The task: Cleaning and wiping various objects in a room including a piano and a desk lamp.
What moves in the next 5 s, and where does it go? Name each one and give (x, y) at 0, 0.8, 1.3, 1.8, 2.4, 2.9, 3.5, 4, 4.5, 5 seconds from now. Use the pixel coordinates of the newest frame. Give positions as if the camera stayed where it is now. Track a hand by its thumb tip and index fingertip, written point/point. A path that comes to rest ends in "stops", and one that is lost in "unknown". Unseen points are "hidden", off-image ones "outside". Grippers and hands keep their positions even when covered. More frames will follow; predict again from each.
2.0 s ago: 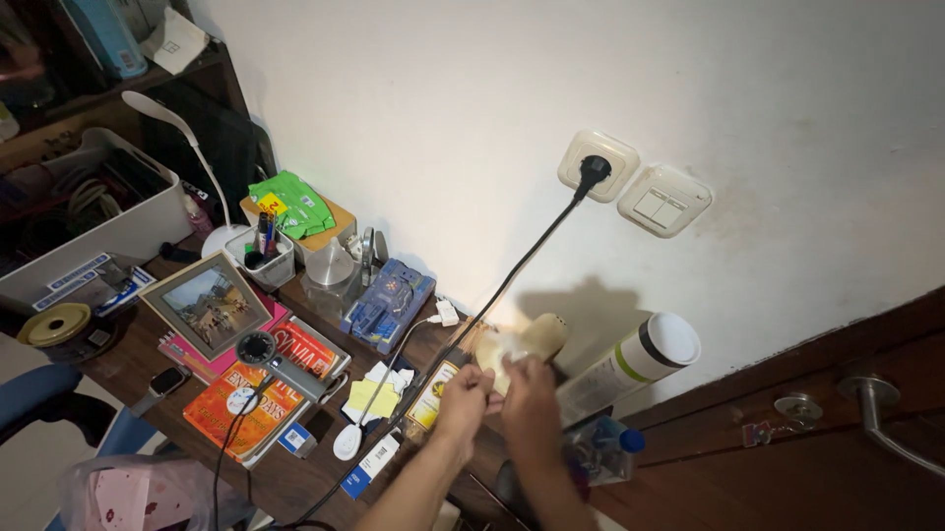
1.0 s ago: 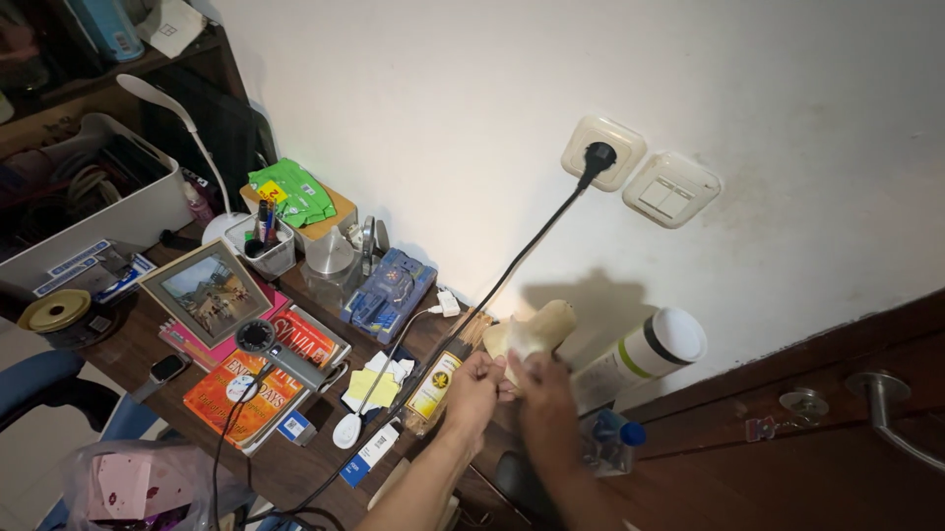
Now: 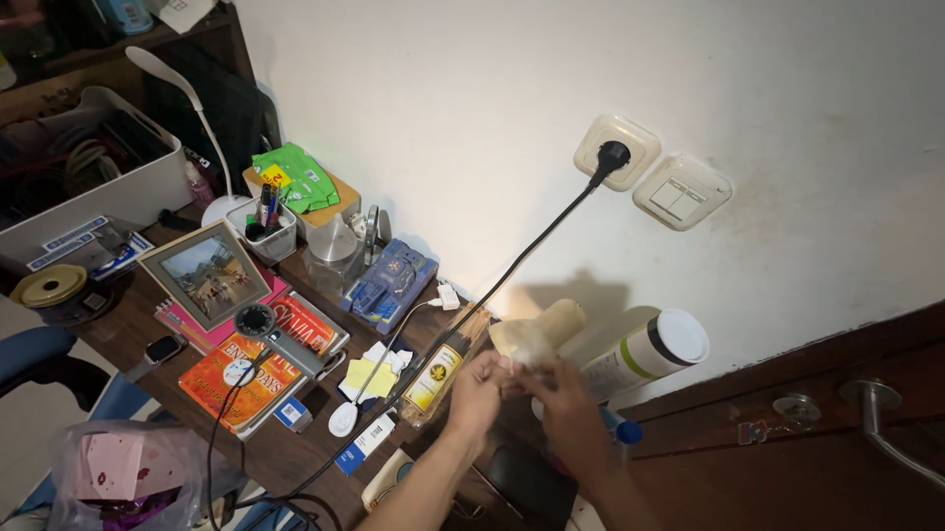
white wet wipe: (524, 355) (519, 357) (532, 311) (524, 315) (509, 324) (524, 350) (537, 368) (571, 317) (570, 317) (582, 295)
right hand: (546, 397)/(516, 368) (543, 386)/(510, 357) (532, 341)/(517, 312) (532, 347)/(515, 320) (524, 365)/(500, 338) (545, 388)/(523, 345) (543, 416)/(527, 373) (565, 348)/(560, 302) (556, 344)/(567, 306) (578, 311)/(580, 277)

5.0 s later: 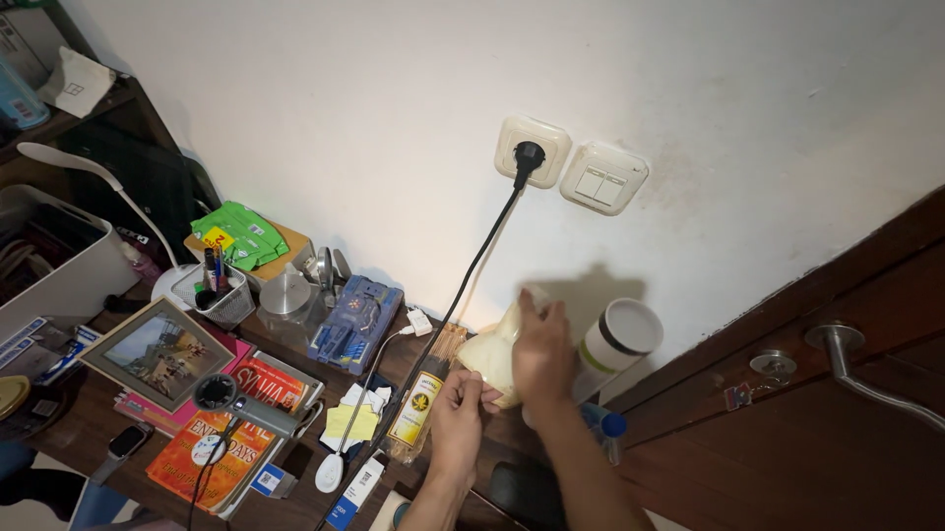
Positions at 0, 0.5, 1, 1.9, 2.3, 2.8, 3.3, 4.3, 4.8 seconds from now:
cream desk lamp: (496, 347) (488, 348) (495, 345) (497, 344) (504, 346) (511, 343) (509, 349) (514, 351) (517, 349)
white wet wipe: (534, 302) (515, 313) (536, 320) (535, 305) (534, 355) (506, 364) (531, 383) (523, 408) (518, 413)
right hand: (533, 320)/(530, 284) (511, 350)/(497, 323) (514, 360)/(526, 322) (533, 320)/(538, 296) (527, 390)/(527, 363) (502, 415)/(498, 379) (531, 407)/(532, 378) (533, 415)/(536, 386) (531, 417)/(535, 387)

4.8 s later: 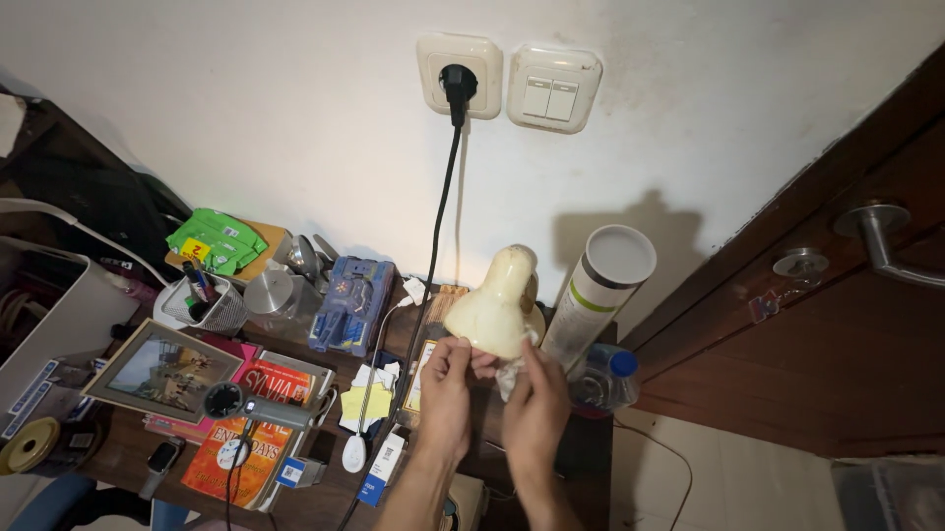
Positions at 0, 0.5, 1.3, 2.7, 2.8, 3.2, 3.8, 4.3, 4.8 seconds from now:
white wet wipe: (512, 372) (517, 357) (487, 367) (448, 315) (442, 309) (449, 317) (465, 303) (470, 273) (460, 297)
left hand: (463, 339)/(476, 347) (464, 344)/(478, 348) (463, 365)/(484, 374) (441, 337)/(452, 318) (442, 346)/(439, 315) (449, 354)/(445, 317) (458, 318)/(466, 321) (468, 306)/(476, 285) (443, 301)/(463, 305)
right hand: (527, 373)/(526, 341) (529, 367)/(523, 335) (493, 370)/(491, 345) (501, 351)/(490, 313) (503, 348)/(492, 310) (495, 357)/(487, 316) (501, 353)/(490, 309) stops

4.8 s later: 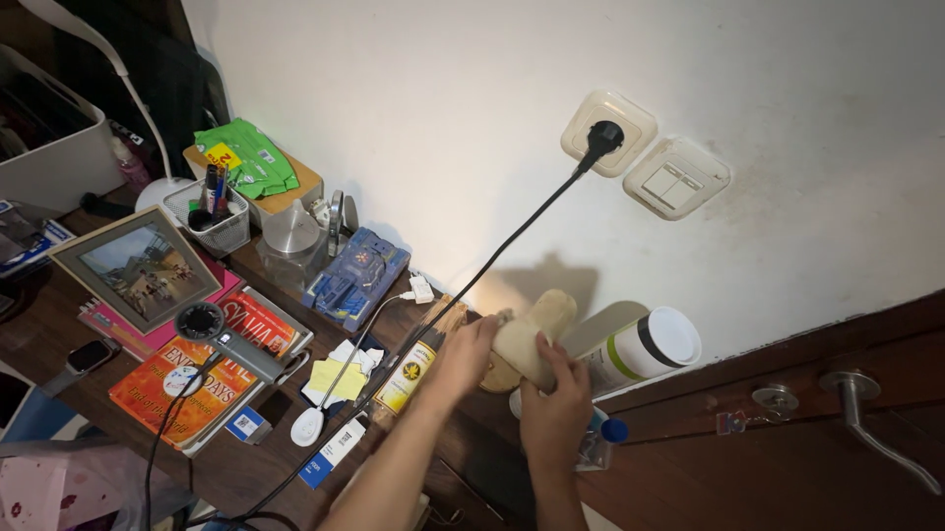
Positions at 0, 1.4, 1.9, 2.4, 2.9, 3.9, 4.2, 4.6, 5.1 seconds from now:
cream desk lamp: (530, 339) (533, 336) (528, 332) (531, 335) (535, 338) (551, 335) (547, 337) (536, 353) (538, 354)
white wet wipe: (502, 319) (483, 340) (505, 367) (433, 394) (500, 315) (545, 297) (539, 293) (555, 296) (576, 301)
left hand: (490, 317)/(496, 326) (474, 344)/(483, 324) (511, 376)/(519, 355) (430, 403)/(445, 374) (478, 360)/(486, 320) (534, 336)/(536, 324) (539, 338)/(544, 313) (569, 309)/(560, 307) (565, 328)/(577, 302)

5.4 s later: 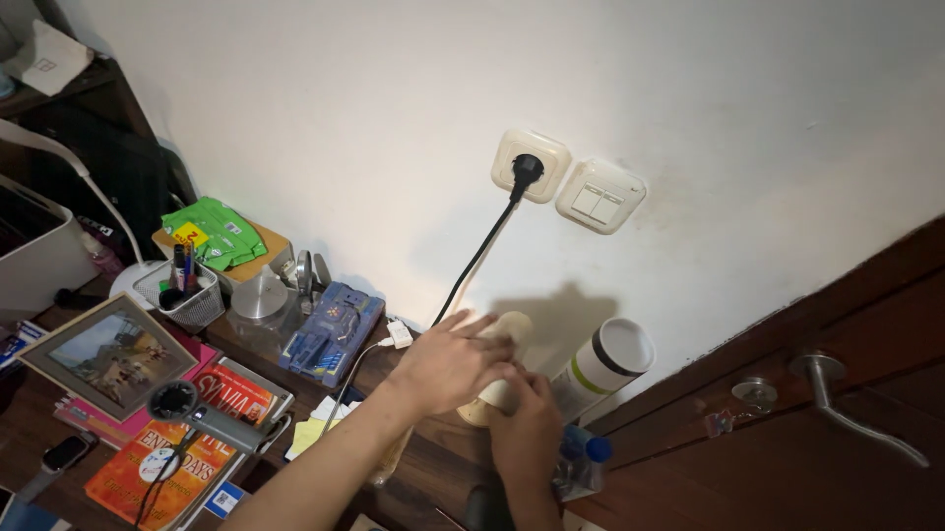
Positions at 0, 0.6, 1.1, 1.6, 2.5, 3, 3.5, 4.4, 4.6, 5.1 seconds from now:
white wet wipe: hidden hidden hidden hidden (455, 400) (465, 412) (491, 436) outside outside outside
left hand: (512, 375)/(509, 349) (522, 348)/(535, 321) (539, 361)/(561, 352) (532, 357)/(534, 348) (434, 324)/(494, 348) (439, 353)/(487, 367) (461, 386)/(509, 386) outside outside outside
right hand: (493, 409)/(506, 373) (498, 403)/(511, 363) (497, 400)/(510, 366) (490, 402)/(512, 367) (496, 399)/(513, 351) (499, 396)/(515, 348) (493, 388)/(513, 342) (461, 414)/(500, 370) outside outside

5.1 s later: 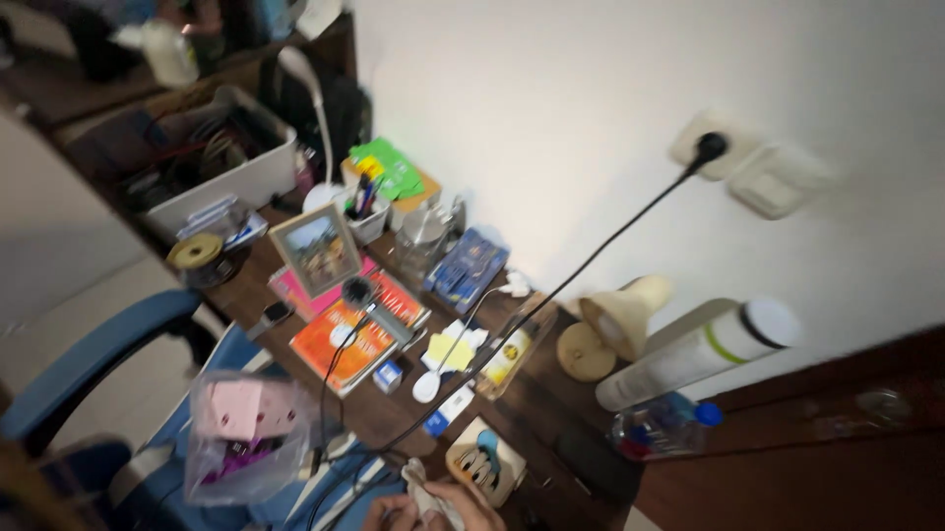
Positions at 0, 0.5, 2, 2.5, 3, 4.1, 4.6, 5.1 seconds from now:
white wet wipe: (425, 494) (437, 435) (619, 299) (601, 288) (637, 317) (602, 298) (638, 317) (622, 316)
left hand: (418, 496)/(421, 484) (449, 423)/(448, 408) (641, 316)/(627, 331) (611, 300)/(613, 335) (655, 342)/(646, 346) (612, 298)/(621, 342) (655, 345)/(647, 348) (637, 334)/(630, 362)
right hand: (432, 511)/(431, 491) (458, 471)/(456, 460) (633, 349)/(615, 351) (634, 350)/(616, 351) (629, 355)/(614, 354) (640, 352)/(627, 362) (640, 359)/(619, 346) (640, 358)/(614, 349)

